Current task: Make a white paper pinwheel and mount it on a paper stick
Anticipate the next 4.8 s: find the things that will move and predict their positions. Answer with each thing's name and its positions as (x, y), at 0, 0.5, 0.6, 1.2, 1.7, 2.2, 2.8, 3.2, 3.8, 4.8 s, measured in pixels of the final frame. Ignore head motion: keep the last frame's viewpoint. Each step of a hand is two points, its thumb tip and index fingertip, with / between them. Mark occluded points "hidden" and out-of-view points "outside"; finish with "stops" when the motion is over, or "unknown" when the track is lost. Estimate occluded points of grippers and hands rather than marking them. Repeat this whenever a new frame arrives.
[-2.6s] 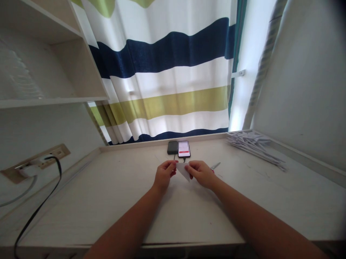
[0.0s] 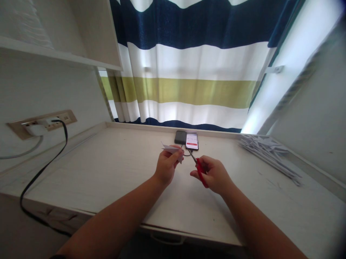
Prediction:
white creased paper square: (173, 150) (172, 150) (172, 150) (173, 150) (173, 150) (174, 150) (176, 152) (177, 155) (189, 167) (193, 159)
red-handled scissors: (198, 165) (196, 167) (195, 167) (195, 167) (195, 167) (195, 167) (214, 154) (217, 160) (232, 166) (232, 166)
left hand: (183, 152)/(182, 150) (183, 153)/(183, 152) (183, 153)/(183, 152) (183, 152)/(183, 151) (183, 152)/(183, 151) (183, 151)/(183, 151) (179, 153)/(179, 149) (179, 154)/(183, 149) (195, 165)/(195, 171) (187, 155)/(189, 160)
right hand: (190, 174)/(198, 171) (189, 172)/(199, 173) (189, 172)/(200, 173) (188, 171)/(199, 174) (187, 171)/(199, 174) (189, 170)/(199, 174) (213, 157)/(217, 159) (219, 161)/(222, 160) (196, 167)/(191, 162) (202, 160)/(202, 167)

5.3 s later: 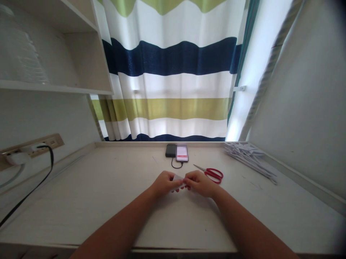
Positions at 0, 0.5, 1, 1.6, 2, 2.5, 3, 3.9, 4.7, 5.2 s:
white creased paper square: (179, 180) (182, 174) stops
left hand: (184, 181)/(183, 187) (179, 176)/(181, 181) (179, 178)/(178, 183) (181, 179)/(182, 183) (181, 180)/(177, 184) (180, 174)/(181, 180) (182, 184)/(177, 185) (181, 182)/(179, 184) (184, 183)/(184, 170) (179, 172)/(183, 169)
right hand: (184, 181)/(186, 188) (187, 174)/(190, 182) (188, 174)/(191, 181) (187, 175)/(190, 183) (188, 174)/(191, 181) (188, 174)/(191, 182) (187, 177)/(190, 184) (190, 175)/(193, 183) (187, 179)/(188, 176) (186, 180)/(186, 174)

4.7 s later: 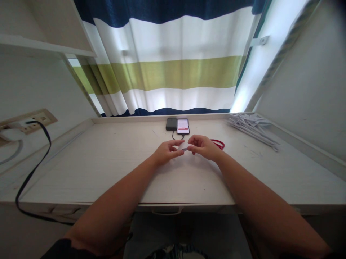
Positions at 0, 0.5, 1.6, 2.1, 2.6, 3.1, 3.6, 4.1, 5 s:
white creased paper square: (184, 146) (183, 145) (180, 144) (180, 149) (184, 151) (185, 149) (182, 148) (182, 149) (173, 137)
left hand: (184, 153)/(184, 141) (179, 143)/(184, 140) (175, 146)/(182, 141) (181, 146)/(180, 146) (184, 158)/(185, 150) (182, 145)/(183, 151) (175, 138)/(177, 150) (176, 139)/(178, 145) (175, 138)/(174, 140)
right hand: (187, 149)/(188, 146) (187, 150)/(187, 145) (189, 143)/(191, 150) (187, 150)/(186, 150) (187, 146)/(185, 147) (189, 145)/(188, 149) (188, 146)/(188, 150) (187, 146)/(187, 150) (209, 141)/(212, 141)

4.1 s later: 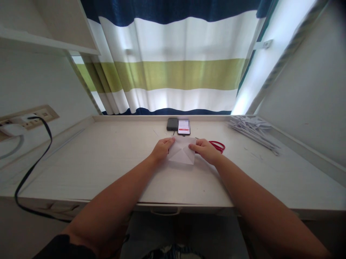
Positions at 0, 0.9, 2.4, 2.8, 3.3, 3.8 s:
white creased paper square: (182, 149) (174, 137) (167, 133) stops
red-handled scissors: (213, 145) (212, 144) (198, 151) stops
left hand: (176, 139)/(178, 146) (176, 138)/(174, 140) (170, 133)/(170, 133) stops
right hand: (187, 146)/(187, 151) (209, 142)/(212, 142) (195, 159)/(201, 157) (193, 156)/(201, 158) stops

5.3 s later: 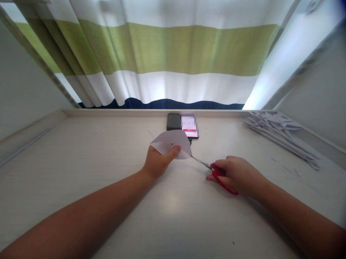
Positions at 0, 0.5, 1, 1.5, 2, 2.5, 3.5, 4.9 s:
white creased paper square: (172, 145) (174, 145) (173, 145) (175, 147) (177, 150) (178, 150) (178, 149) (177, 147)
red-handled scissors: (214, 170) (214, 171) (213, 170) (213, 171) (213, 171) (213, 171) (214, 172) (219, 161)
left hand: (180, 147)/(176, 143) (181, 148)/(178, 145) (181, 149)/(177, 144) (182, 151)/(179, 148) (184, 154)/(181, 149) (185, 155)/(182, 150) (185, 154)/(182, 150) (183, 151)/(181, 147)
right hand: (208, 177)/(219, 177) (208, 178)/(218, 177) (207, 179)/(218, 178) (208, 179)/(219, 178) (207, 181)/(218, 179) (207, 178)/(220, 179) (208, 183)/(219, 180) (212, 168)/(222, 169)

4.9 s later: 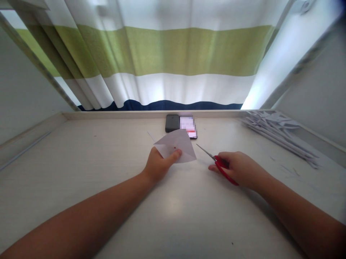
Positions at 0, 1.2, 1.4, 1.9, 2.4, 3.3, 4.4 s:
red-handled scissors: (217, 161) (221, 162) (220, 161) (223, 160) (222, 158) (213, 167) (211, 170)
left hand: (181, 151)/(179, 148) (178, 148)/(178, 147) (179, 148)/(178, 147) (179, 149)/(177, 151) (175, 146)/(174, 150) (170, 144)/(172, 143) (176, 150)/(176, 148)
right hand: (210, 168)/(220, 169) (211, 171)/(225, 171) (210, 173)/(224, 171) (213, 167)/(226, 172) (211, 166)/(224, 168) (205, 181)/(218, 177) (204, 182)/(218, 179)

